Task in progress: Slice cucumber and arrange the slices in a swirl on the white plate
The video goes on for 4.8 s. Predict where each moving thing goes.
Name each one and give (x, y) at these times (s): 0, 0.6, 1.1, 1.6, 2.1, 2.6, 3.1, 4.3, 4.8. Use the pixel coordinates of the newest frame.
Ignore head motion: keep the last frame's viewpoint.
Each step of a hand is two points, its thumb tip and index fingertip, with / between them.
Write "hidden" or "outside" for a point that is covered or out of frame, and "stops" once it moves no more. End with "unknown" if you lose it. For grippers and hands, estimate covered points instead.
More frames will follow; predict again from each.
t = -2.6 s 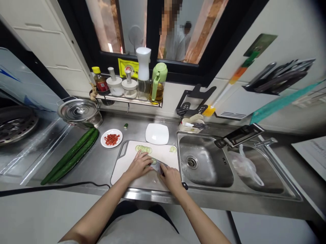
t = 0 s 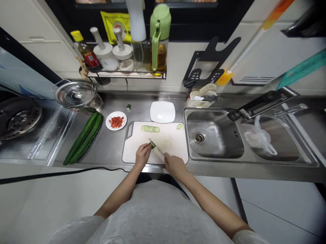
kitchen knife: (157, 148) (156, 150) (155, 148) (154, 147) (153, 145) stops
right hand: (166, 158)/(165, 158) (166, 160)/(164, 159) (165, 159)/(162, 159) (164, 158)/(161, 157) (162, 155)/(160, 156) (162, 155)/(160, 154) (161, 154)/(159, 154) (162, 154)/(159, 153) (163, 153)/(162, 152)

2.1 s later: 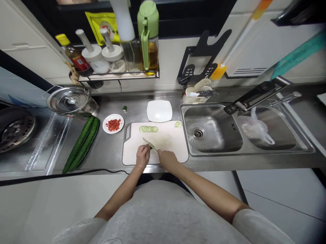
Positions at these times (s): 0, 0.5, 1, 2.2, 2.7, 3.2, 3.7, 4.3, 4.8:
kitchen knife: (152, 146) (152, 146) (152, 146) (151, 144) (154, 144) (159, 147) stops
short cucumber piece: (150, 147) (150, 147) (150, 147) (151, 147) (151, 147) (148, 145) (132, 129) (126, 132) (127, 132)
left hand: (149, 148)/(151, 147) (149, 148)/(151, 147) (149, 148)/(151, 147) (149, 149)/(152, 146) (149, 149)/(151, 145) (149, 147)/(148, 143) (134, 130)/(131, 125) (129, 132)/(123, 127) (156, 151)/(157, 142)
right hand: (162, 155)/(160, 155) (161, 154)/(160, 154) (161, 154)/(159, 154) (161, 153)/(159, 153) (162, 153)/(162, 151) (168, 156)/(167, 154) stops

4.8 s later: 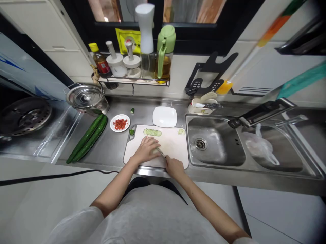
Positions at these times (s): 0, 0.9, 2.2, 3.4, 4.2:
kitchen knife: (160, 152) (163, 153) (168, 148) (161, 152) (159, 152)
left hand: (158, 153)/(160, 145) (159, 152)/(159, 152) (152, 146)/(152, 142) stops
right hand: (167, 160)/(167, 160) (171, 160)/(169, 158) (173, 156)/(174, 157) (170, 161)/(168, 158) (168, 161)/(166, 158)

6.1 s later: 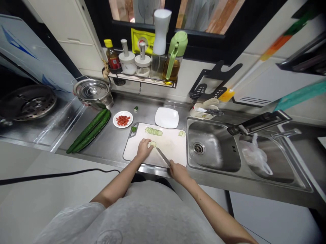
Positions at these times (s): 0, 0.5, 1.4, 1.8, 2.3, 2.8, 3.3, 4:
kitchen knife: (164, 157) (169, 151) (169, 150) (167, 150) (167, 150) (168, 149) (171, 148) (172, 147)
cucumber slice: (153, 144) (153, 144) (153, 145) (141, 151) (134, 146) stops
left hand: (152, 145)/(151, 141) (152, 145)/(150, 143) (151, 144)/(153, 142) (139, 150)/(140, 147) (131, 145)/(132, 143) (140, 142)/(141, 141) (158, 134)/(158, 130) (162, 133)/(162, 131)
right hand: (172, 168)/(170, 165) (174, 161)/(174, 160) (174, 160)/(174, 160) (172, 159)/(173, 159) (172, 159)/(173, 159) (173, 159)/(174, 159) (177, 158)/(176, 159) (177, 157)/(177, 158)

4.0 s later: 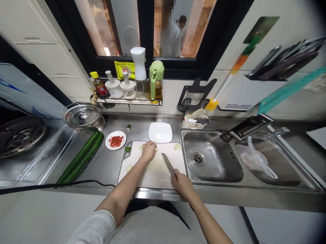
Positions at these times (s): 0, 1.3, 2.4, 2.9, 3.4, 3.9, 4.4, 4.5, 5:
kitchen knife: (168, 164) (169, 164) (163, 166) (157, 173) (156, 173) (155, 172) (154, 172) (154, 172) (156, 174)
cucumber slice: (155, 148) (152, 149) (149, 166) stops
left hand: (155, 149)/(156, 147) (152, 147)/(153, 148) (148, 164)/(149, 163) (144, 164)/(145, 162) stops
right hand: (175, 175)/(174, 175) (175, 175)/(175, 175) (170, 176)/(170, 176) (166, 182)/(166, 182) (165, 183)/(165, 181) (165, 182)/(164, 181) (166, 183)/(163, 181) stops

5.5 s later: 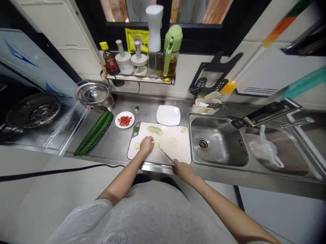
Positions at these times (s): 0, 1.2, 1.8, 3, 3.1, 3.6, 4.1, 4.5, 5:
kitchen knife: (167, 157) (173, 148) stops
cucumber slice: (156, 146) (158, 144) (156, 145) (138, 145) stops
left hand: (153, 143)/(154, 141) (155, 143)/(156, 142) (155, 146)/(155, 145) (136, 144)/(137, 142) (136, 144)/(137, 142) (138, 140)/(138, 136) (159, 132)/(159, 129) (159, 132)/(161, 131) (159, 138)/(160, 137)
right hand: (178, 167)/(176, 165) (178, 157)/(179, 155) stops

